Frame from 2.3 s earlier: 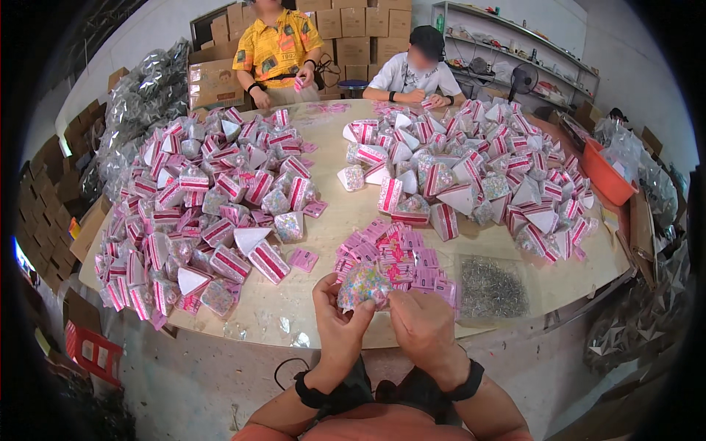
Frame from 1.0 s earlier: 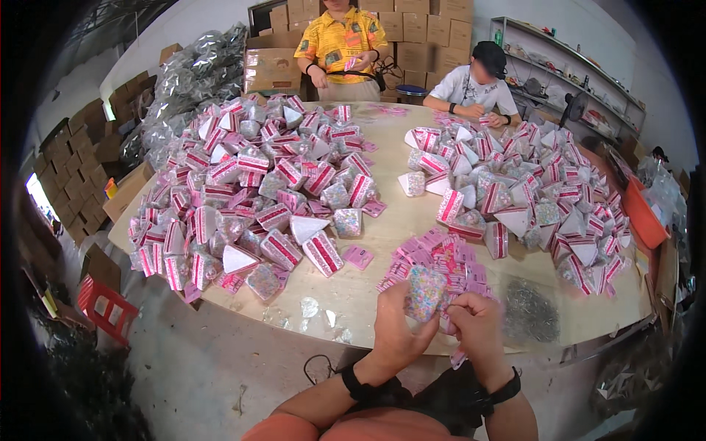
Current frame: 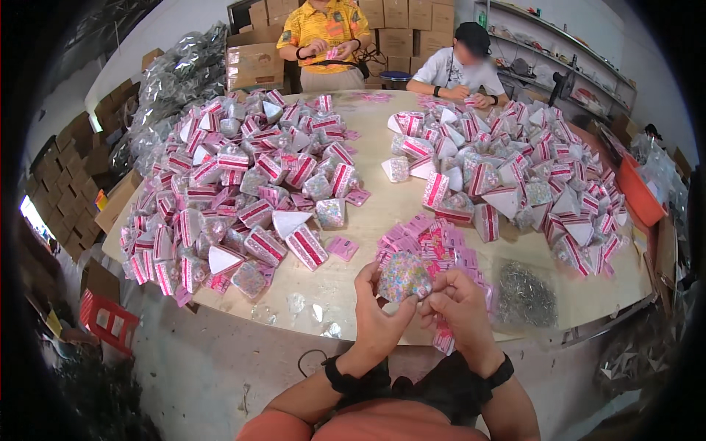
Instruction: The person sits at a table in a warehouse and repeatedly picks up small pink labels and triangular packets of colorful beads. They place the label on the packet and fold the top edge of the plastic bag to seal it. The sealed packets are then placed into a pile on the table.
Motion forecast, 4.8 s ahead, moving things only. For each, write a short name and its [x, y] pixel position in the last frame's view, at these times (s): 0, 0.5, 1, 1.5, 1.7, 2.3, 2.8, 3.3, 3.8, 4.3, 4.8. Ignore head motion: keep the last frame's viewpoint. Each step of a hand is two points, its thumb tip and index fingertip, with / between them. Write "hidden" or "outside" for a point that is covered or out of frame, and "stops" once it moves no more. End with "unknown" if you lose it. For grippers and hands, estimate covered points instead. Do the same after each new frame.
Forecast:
triangular bead packet with pink stripes: [404, 277] [393, 278] [293, 195] [300, 202] stops
pink paper label: hidden hidden hidden hidden hidden hidden hidden hidden [447, 248] [467, 290] [470, 307]
left hand: [409, 299]/[376, 262] [401, 297]/[372, 264] [309, 197]/[287, 172] [386, 269]/[372, 233] [397, 274]/[386, 239] [409, 253]/[395, 227] [404, 258]/[396, 241] [423, 248]/[431, 247] [448, 233]/[444, 234] [478, 270]/[474, 278] [472, 279]/[475, 280]
right hand: [432, 294]/[434, 288] [425, 285]/[423, 286] [531, 297]/[528, 295] [523, 306]/[525, 300] [523, 300]/[525, 298] [526, 290]/[528, 288] [540, 282]/[536, 281] [534, 285]/[529, 287] [528, 281]/[527, 279] [504, 284]/[504, 285] [486, 289]/[488, 288]

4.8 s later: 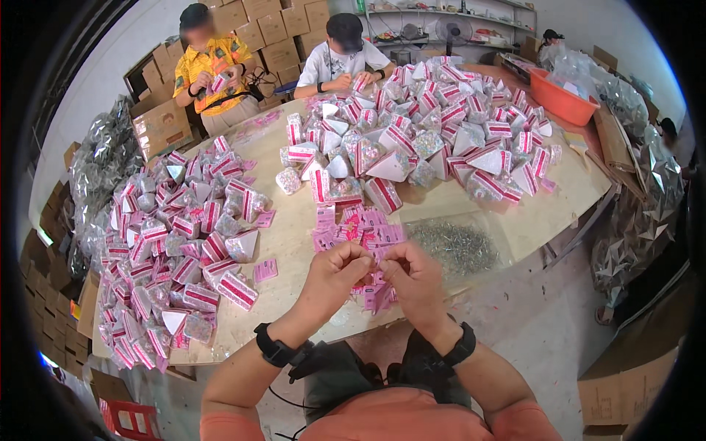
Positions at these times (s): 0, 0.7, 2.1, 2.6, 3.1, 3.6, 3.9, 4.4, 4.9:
triangular bead packet with pink stripes: [289, 180] [289, 180] [289, 180] [289, 180] [289, 180] [280, 180] [273, 206] [296, 276] [296, 287]
pink paper label: [376, 287] [373, 284] [418, 342] hidden hidden hidden hidden hidden hidden
left hand: [366, 260]/[372, 259] [360, 268]/[357, 266] [336, 318]/[332, 335] [276, 249]/[273, 263] [285, 170]/[265, 166] [278, 179]/[280, 181] [274, 218]/[277, 205] [317, 298]/[291, 268] [324, 308]/[291, 276]
right hand: [385, 263]/[388, 262] [381, 264]/[374, 261] [350, 337]/[350, 330] [382, 321]/[378, 313] [428, 310]/[422, 306] [431, 307]/[424, 301] [414, 310]/[406, 301] [334, 307]/[330, 291] [333, 313]/[327, 302]

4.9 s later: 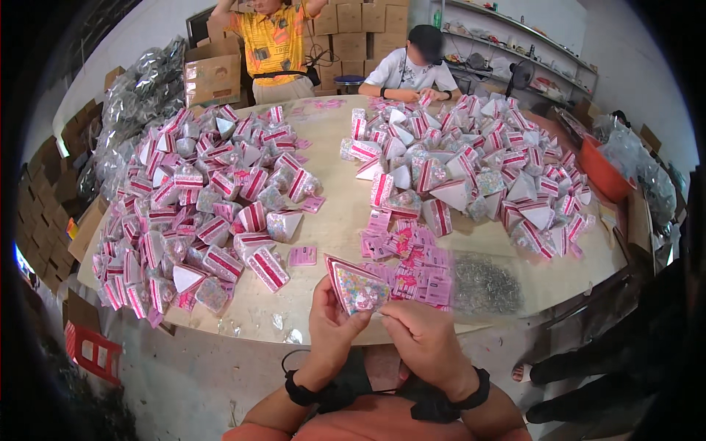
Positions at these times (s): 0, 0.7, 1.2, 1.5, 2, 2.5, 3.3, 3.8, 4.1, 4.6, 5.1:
triangular bead packet with pink stripes: [357, 287] [362, 295] [365, 295] [361, 294] [326, 270] hidden hidden hidden hidden hidden hidden
pink paper label: hidden hidden hidden hidden [368, 321] [240, 209] hidden hidden hidden hidden hidden
pink paper label: hidden hidden hidden hidden hidden [374, 275] [381, 275] [377, 268] [391, 281] [403, 299] [411, 305]
left hand: [372, 312]/[342, 272] [380, 319]/[346, 277] [380, 319]/[348, 277] [373, 318]/[344, 278] [337, 288]/[313, 260] [275, 267]/[264, 241] [372, 288]/[378, 259] [369, 285]/[369, 252] [381, 301]/[384, 267] [393, 318]/[396, 284] [394, 323]/[399, 289]
right hand: [388, 321]/[385, 308] [398, 322]/[393, 313] [400, 319]/[395, 312] [395, 318]/[394, 307] [387, 322]/[386, 312] [490, 292]/[491, 286] [509, 275]/[507, 272] [509, 274]/[505, 273] [485, 284]/[483, 281] [453, 298]/[452, 297] [441, 301]/[440, 299]

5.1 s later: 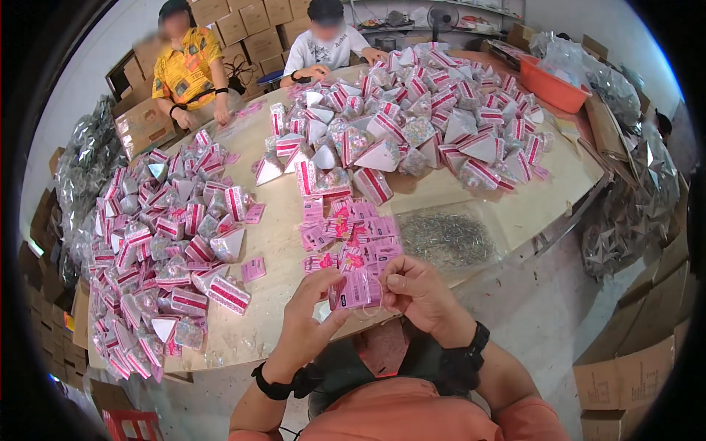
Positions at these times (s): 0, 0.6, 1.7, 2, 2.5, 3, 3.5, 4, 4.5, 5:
triangular bead packet with pink stripes: [307, 178] [307, 178] [307, 178] [307, 178] [307, 178] [307, 178] [307, 178] [297, 171] [289, 164] [320, 254]
pink paper label: [357, 290] [368, 298] [373, 344] [382, 343] [364, 337] hidden hidden hidden hidden hidden
left hand: [348, 312]/[339, 278] [349, 311]/[339, 283] [330, 296]/[328, 294] [353, 315]/[355, 278] [340, 325]/[327, 320] [343, 311]/[339, 326] [360, 290]/[355, 306] [321, 169]/[293, 156] [275, 166]/[276, 170] [313, 280]/[303, 257]
right hand: [387, 277]/[388, 275] [376, 270]/[368, 268] [351, 288]/[347, 296] [347, 304]/[348, 311] [348, 315]/[345, 314] [347, 323]/[347, 307] [371, 303]/[369, 294] [401, 298]/[398, 290] [396, 302]/[391, 297] [355, 296]/[350, 281]

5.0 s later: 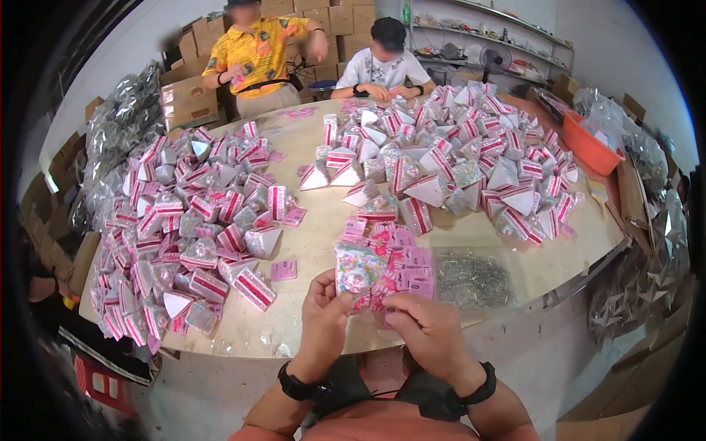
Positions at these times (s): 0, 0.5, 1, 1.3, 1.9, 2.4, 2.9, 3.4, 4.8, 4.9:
triangular bead packet with pink stripes: [359, 270] [353, 285] [352, 291] [351, 290] [352, 292] [354, 290] [357, 292] [354, 294] [258, 239] [204, 213]
left hand: [349, 293]/[342, 270] [354, 310]/[331, 280] [358, 314]/[329, 282] [356, 313]/[328, 283] [360, 314]/[323, 282] [359, 312]/[327, 283] [363, 315]/[333, 287] [364, 319]/[327, 289] [260, 258]/[244, 246] [204, 230]/[180, 220]
right hand: [392, 316]/[389, 301] [387, 317]/[384, 304] [388, 314]/[385, 305] [389, 316]/[387, 306] [390, 316]/[387, 306] [388, 313]/[385, 301] [389, 310]/[384, 302] [389, 309]/[383, 305] [424, 299]/[421, 290] [452, 290]/[448, 285]

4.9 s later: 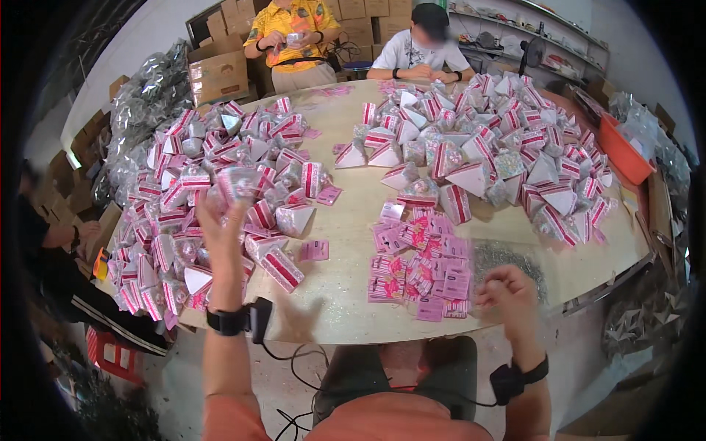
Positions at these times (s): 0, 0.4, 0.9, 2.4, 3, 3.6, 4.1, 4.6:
pink paper label: hidden hidden hidden hidden [397, 272] [418, 291] [428, 308] [427, 337]
left hand: [236, 203]/[210, 192] [362, 300]/[349, 266] [393, 270]/[387, 264] [392, 255]/[387, 256] [392, 254]/[392, 257] [409, 274]/[423, 274] [416, 282]/[416, 284] [418, 288]/[413, 282]
right hand: [489, 285]/[486, 280] [513, 287]/[513, 282] [525, 274]/[524, 268] [533, 263]/[532, 262] [499, 273]/[501, 271] [434, 282]/[437, 279] [428, 281]/[428, 276] [427, 285]/[421, 287]

